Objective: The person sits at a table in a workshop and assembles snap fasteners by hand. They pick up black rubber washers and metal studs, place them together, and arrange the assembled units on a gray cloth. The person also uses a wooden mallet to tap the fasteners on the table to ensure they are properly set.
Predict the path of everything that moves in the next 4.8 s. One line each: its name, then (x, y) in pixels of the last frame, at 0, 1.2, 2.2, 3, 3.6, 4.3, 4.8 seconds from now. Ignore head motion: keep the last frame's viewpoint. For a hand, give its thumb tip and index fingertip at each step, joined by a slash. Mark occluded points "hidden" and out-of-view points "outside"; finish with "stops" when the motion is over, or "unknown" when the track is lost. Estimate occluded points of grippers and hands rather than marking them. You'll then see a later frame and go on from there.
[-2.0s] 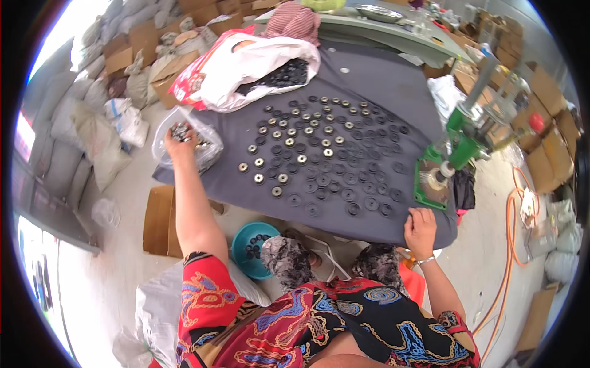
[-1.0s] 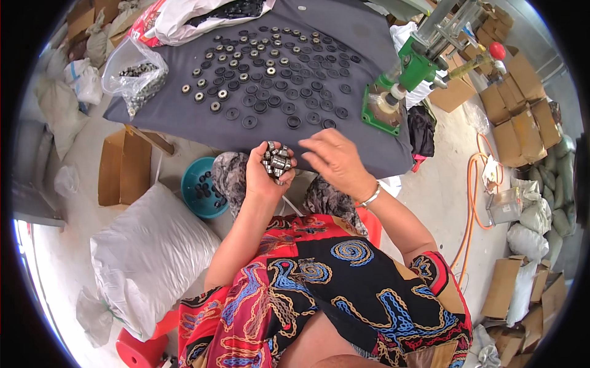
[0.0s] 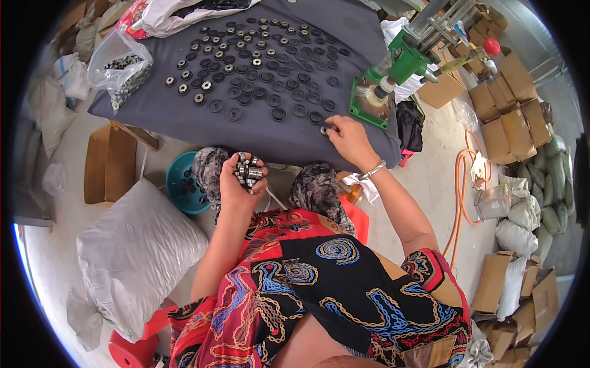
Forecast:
handful of metal studs: (247, 171) (225, 180) (254, 172) (228, 180) (221, 175) (237, 174) (227, 176)
round metal stud: (324, 131) (237, 113) stops
round metal stud: hidden hidden hidden hidden hidden (258, 121) (251, 100)
left hand: (236, 154)/(246, 156) (208, 163)/(220, 163) (246, 148)/(258, 154) (214, 160)/(228, 160) (206, 158)/(219, 154) (224, 155)/(235, 153) (213, 158)/(224, 156)
right hand: (329, 132)/(330, 127) (239, 114)/(241, 108) (255, 154)/(249, 151) (223, 105)/(222, 100) (224, 139)/(223, 132) (257, 127)/(256, 115) (255, 103)/(251, 97)

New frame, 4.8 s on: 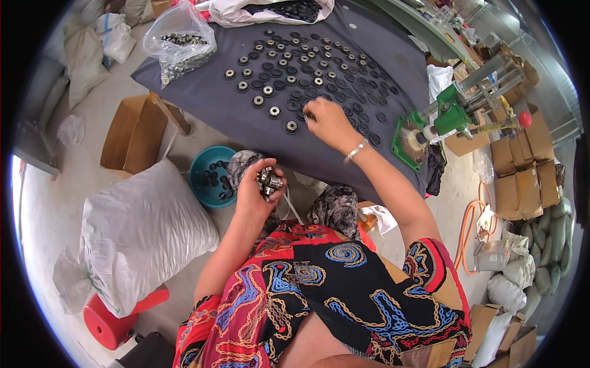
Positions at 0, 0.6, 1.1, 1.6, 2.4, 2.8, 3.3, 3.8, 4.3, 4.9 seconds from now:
handful of metal studs: (269, 181) (263, 180) (269, 179) (293, 189) (281, 184) (282, 184) (286, 181) (285, 179) (296, 184) (278, 177)
round metal stud: (307, 115) (291, 102) stops
round metal stud: hidden hidden hidden (300, 160) (335, 114) (330, 120) stops
left hand: (260, 161)/(271, 162) (254, 160)/(265, 161) (259, 156)/(274, 156) (286, 163)/(300, 168) (272, 161)/(289, 162) (273, 160)/(289, 162) (277, 156)/(293, 158) (277, 154)/(293, 156) (288, 159)/(303, 163) (268, 154)/(284, 154)
right hand: (310, 119)/(308, 113) (292, 105)/(292, 101) (283, 138)/(283, 131) (305, 161)/(305, 159) (337, 117)/(338, 114) (331, 124)/(334, 121) (329, 123)/(333, 121) (336, 127)/(337, 122) (338, 99)/(347, 86) (304, 100)/(310, 81)

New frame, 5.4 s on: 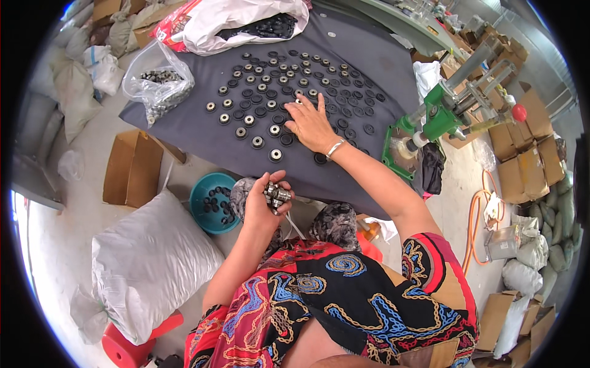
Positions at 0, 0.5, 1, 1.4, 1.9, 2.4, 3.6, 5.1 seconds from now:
handful of metal studs: (277, 196) (278, 201) (290, 207) (289, 204) (284, 203) (271, 202) (284, 203) (285, 202)
round metal stud: hidden hidden (291, 193) (350, 170) (333, 150) (292, 121) stops
round metal stud: hidden hidden hidden hidden hidden hidden (285, 157) (293, 113)
left hand: (265, 173)/(281, 173) (271, 178)/(281, 181) (281, 183)/(291, 187) (281, 183)/(292, 187) (272, 182)/(285, 184) (257, 182)/(271, 182) (269, 180)/(290, 185) (277, 180)/(286, 183)
right hand: (287, 124)/(288, 106) (283, 209)/(283, 195) (295, 195)/(295, 188) (348, 176)/(352, 172) (336, 155)/(336, 147) (294, 126)/(292, 120) (290, 161)/(289, 153) (293, 201)/(291, 190)

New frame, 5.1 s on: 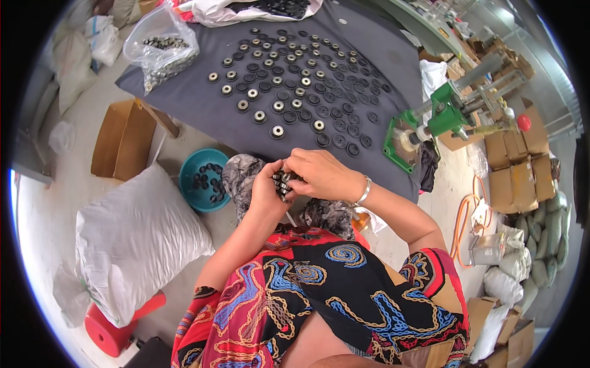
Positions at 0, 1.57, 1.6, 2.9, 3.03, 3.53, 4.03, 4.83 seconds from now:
handful of metal studs: (284, 183) (278, 177) (278, 176) (296, 175) (298, 175) (289, 139) (291, 102) (321, 113)
round metal stud: hidden hidden hidden hidden hidden (338, 116) (350, 79) hidden
left hand: (278, 160)/(287, 163) (274, 156)/(284, 157) (274, 156)/(284, 157) (293, 148)/(301, 155) (296, 149)/(301, 153) (283, 113)/(298, 116) (287, 79)/(295, 77) (317, 92)/(325, 86)
right hand: (294, 183)/(292, 171) (333, 90)/(334, 83) (332, 91)/(334, 83) (306, 157)/(305, 149) (308, 160)/(306, 147) (338, 126)/(340, 115) (352, 83)/(352, 76) (351, 83)/(351, 77)

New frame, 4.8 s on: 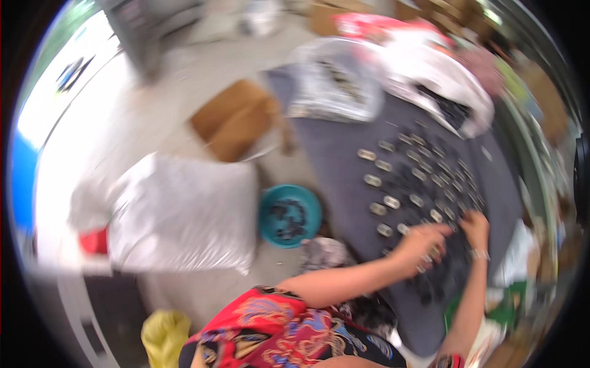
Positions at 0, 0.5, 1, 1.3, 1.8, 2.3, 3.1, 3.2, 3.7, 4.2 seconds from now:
handful of metal studs: (429, 258) (431, 252) (419, 245) (419, 249) (421, 249) (419, 263) (414, 249) (415, 245) (413, 249) (419, 256)
left hand: (439, 239)/(446, 233) (438, 235)/(447, 229) (427, 228)/(435, 220) (428, 233)/(436, 227) (431, 234)/(437, 225) (433, 248)/(437, 236) (422, 223)/(430, 232) (421, 220)/(431, 230) (421, 221)/(431, 232) (433, 237)/(432, 243)
right hand: (460, 224)/(463, 218) (462, 224)/(465, 217) (462, 220)/(463, 212) (456, 222)/(458, 215) (457, 221)/(459, 214) (435, 256)/(436, 245) (463, 212)/(464, 208) (464, 213)/(466, 208) (424, 255)/(428, 247) (437, 246)/(438, 239)

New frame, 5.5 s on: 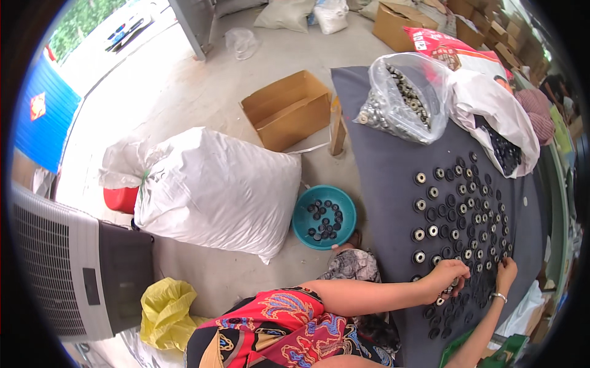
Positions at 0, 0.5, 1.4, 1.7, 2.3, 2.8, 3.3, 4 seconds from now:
handful of metal studs: (451, 286) (456, 276) (440, 284) (443, 271) (443, 273) (444, 271) (440, 275) (443, 287)
left hand: (465, 269)/(465, 276) (469, 256)/(467, 270) (459, 244)/(463, 267) (456, 244)/(461, 264) (456, 247)/(460, 264) (454, 242)/(461, 260) (454, 248)/(460, 263) (462, 272)/(459, 278)
right hand: (502, 265)/(504, 261) (505, 263)/(508, 258) (452, 278)/(459, 264) (491, 275)/(497, 270) (488, 273)/(492, 268) (492, 272)/(495, 269) (444, 281)/(450, 278) (466, 281)/(470, 272)

